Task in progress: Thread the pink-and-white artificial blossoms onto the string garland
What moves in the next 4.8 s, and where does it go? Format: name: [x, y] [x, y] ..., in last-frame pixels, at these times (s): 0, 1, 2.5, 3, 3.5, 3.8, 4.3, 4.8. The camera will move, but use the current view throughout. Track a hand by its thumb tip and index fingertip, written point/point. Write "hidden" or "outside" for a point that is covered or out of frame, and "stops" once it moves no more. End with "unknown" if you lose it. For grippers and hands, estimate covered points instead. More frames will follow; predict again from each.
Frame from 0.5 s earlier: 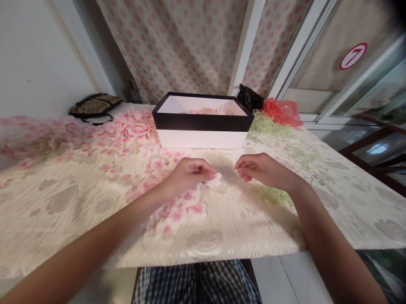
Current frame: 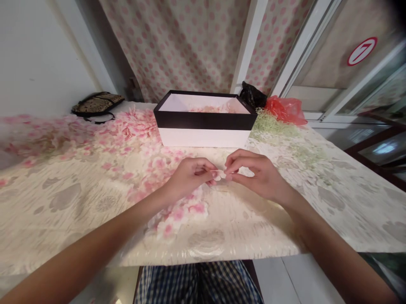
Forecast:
pink-and-white blossom garland: [219, 175] [217, 174] [229, 186] [218, 179] [217, 181] [219, 180] [234, 163] [230, 175]
left hand: [221, 174]/[219, 177] [223, 178]/[222, 175] [207, 189]/[207, 192] [216, 183]/[213, 179] [217, 184]/[211, 187] [217, 184]/[215, 191] [219, 186]/[220, 190] [222, 177]/[216, 185]
right hand: [227, 176]/[226, 177] [224, 177]/[226, 178] [228, 189]/[227, 189] [222, 183]/[222, 183] [222, 184]/[222, 185] [223, 184]/[227, 186] [232, 164]/[234, 166] [230, 177]/[233, 175]

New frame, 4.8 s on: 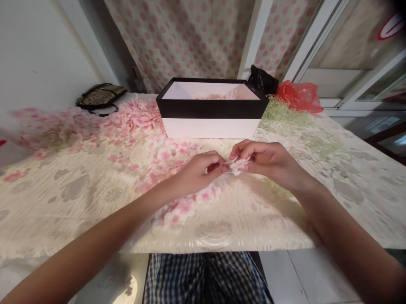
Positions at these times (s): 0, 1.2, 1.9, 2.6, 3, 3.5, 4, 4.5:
pink-and-white blossom garland: [238, 165] [234, 191] [227, 165] [244, 180] stops
pink-and-white artificial blossom: hidden hidden hidden [211, 185] [219, 179] [220, 171] [223, 172] [223, 170]
left hand: [229, 168]/[222, 176] [233, 200]/[224, 206] [225, 162]/[225, 166] [218, 193]/[218, 186] [224, 183]/[214, 187] [222, 176]/[227, 169] [227, 171]/[222, 171] [228, 172]/[227, 171]
right hand: [238, 168]/[242, 165] [230, 198]/[234, 191] [255, 143]/[251, 148] [259, 164]/[256, 167] [256, 156]/[254, 158] [245, 157]/[240, 162] [239, 160]/[234, 161] [229, 173]/[229, 175]

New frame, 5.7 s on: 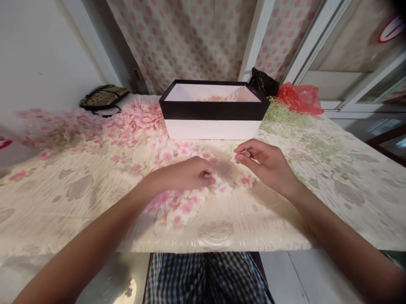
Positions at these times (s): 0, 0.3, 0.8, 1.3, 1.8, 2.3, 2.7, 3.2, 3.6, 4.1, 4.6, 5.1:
pink-and-white blossom garland: [245, 181] [245, 181] [245, 181] [245, 181] [230, 167] [234, 175] [233, 176] [233, 181] [233, 175] [220, 168] [234, 174] [248, 180]
pink-and-white artificial blossom: [242, 155] [232, 173] [229, 170] [246, 151] [257, 145] hidden hidden hidden hidden hidden hidden hidden
left hand: [214, 181]/[206, 187] [221, 164]/[223, 164] [226, 171]/[229, 171] [231, 189]/[241, 189] [227, 166]/[231, 164] [230, 172]/[230, 159] [229, 175]/[228, 153] [231, 182]/[225, 160] [227, 175]/[227, 152] [218, 163]/[224, 149] [224, 172]/[229, 170] [220, 177]/[220, 180]
right hand: [238, 158]/[236, 153] [232, 173]/[234, 175] [228, 174]/[231, 176] [244, 150]/[247, 151] [252, 150]/[257, 143] [236, 174]/[233, 178] [235, 177]/[235, 181] [237, 178]/[236, 186] [232, 183]/[232, 165] [235, 165]/[235, 170] [245, 158]/[270, 166] [263, 160]/[266, 168]

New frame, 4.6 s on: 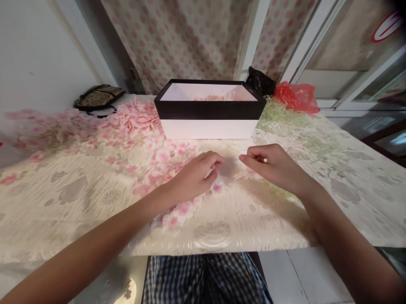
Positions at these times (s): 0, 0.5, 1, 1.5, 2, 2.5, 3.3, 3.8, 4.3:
pink-and-white blossom garland: [230, 174] [245, 181] stops
pink-and-white artificial blossom: hidden [217, 179] [219, 165] [219, 166] [220, 165] [220, 167] [226, 167] [228, 171] [234, 164]
left hand: [220, 173]/[226, 171] [217, 178]/[217, 181] [220, 161]/[216, 162] [220, 161]/[217, 164] [221, 161]/[217, 163] [224, 163]/[219, 166] [226, 172]/[225, 167] [229, 177]/[231, 174] [197, 187]/[203, 180]
right hand: [242, 158]/[266, 166] [259, 160]/[263, 167] [268, 180]/[268, 181] [270, 180]/[267, 179] [264, 168]/[257, 172] [248, 156]/[242, 164] [230, 172]/[235, 176] [231, 175]/[237, 173] [231, 165]/[233, 165]

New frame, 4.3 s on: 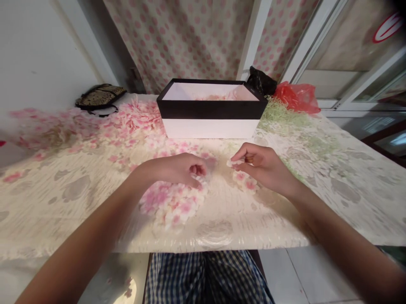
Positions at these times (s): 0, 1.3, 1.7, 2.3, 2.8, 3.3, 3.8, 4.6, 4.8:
pink-and-white blossom garland: [246, 181] [246, 181] [246, 181] [246, 181] [246, 181] [246, 181] [235, 177] [238, 186] [243, 181]
pink-and-white artificial blossom: [235, 163] [224, 168] [224, 166] [227, 164] [254, 158] [251, 178] [249, 158] hidden hidden
left hand: [199, 185]/[205, 179] [225, 166]/[226, 153] [228, 167]/[224, 150] [228, 166]/[228, 153] [219, 150]/[223, 155] [219, 151]/[222, 157] [224, 172]/[238, 173] [235, 180]/[232, 180] [236, 181]/[238, 183]
right hand: [233, 164]/[235, 164] [230, 173]/[227, 174] [233, 171]/[230, 173] [235, 164]/[230, 160] [251, 160]/[250, 161] [249, 184]/[243, 187] [248, 161]/[247, 158] [253, 175]/[251, 175] [245, 178]/[243, 184]

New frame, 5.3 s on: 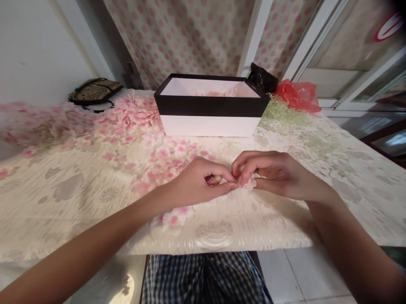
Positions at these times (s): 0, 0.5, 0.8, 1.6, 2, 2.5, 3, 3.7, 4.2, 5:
pink-and-white blossom garland: [245, 182] [239, 187] [236, 186] [236, 183] [228, 163] [224, 160] [229, 162] [234, 173] [294, 258] [233, 83]
left hand: [236, 188]/[236, 192] [236, 185]/[234, 191] [237, 181]/[230, 188] [234, 184]/[232, 186] [221, 167]/[217, 169] [220, 163]/[217, 165] [225, 164]/[223, 164] [234, 178]/[231, 177] [205, 137]/[214, 138] [204, 157]/[205, 161]
right hand: [246, 183]/[244, 191] [240, 188]/[242, 189] [242, 182]/[240, 180] [241, 182]/[234, 166] [250, 163]/[264, 156] [248, 153]/[249, 153] [250, 148]/[240, 137] [238, 178]/[228, 159] [275, 230]/[270, 229] [258, 152]/[252, 153]

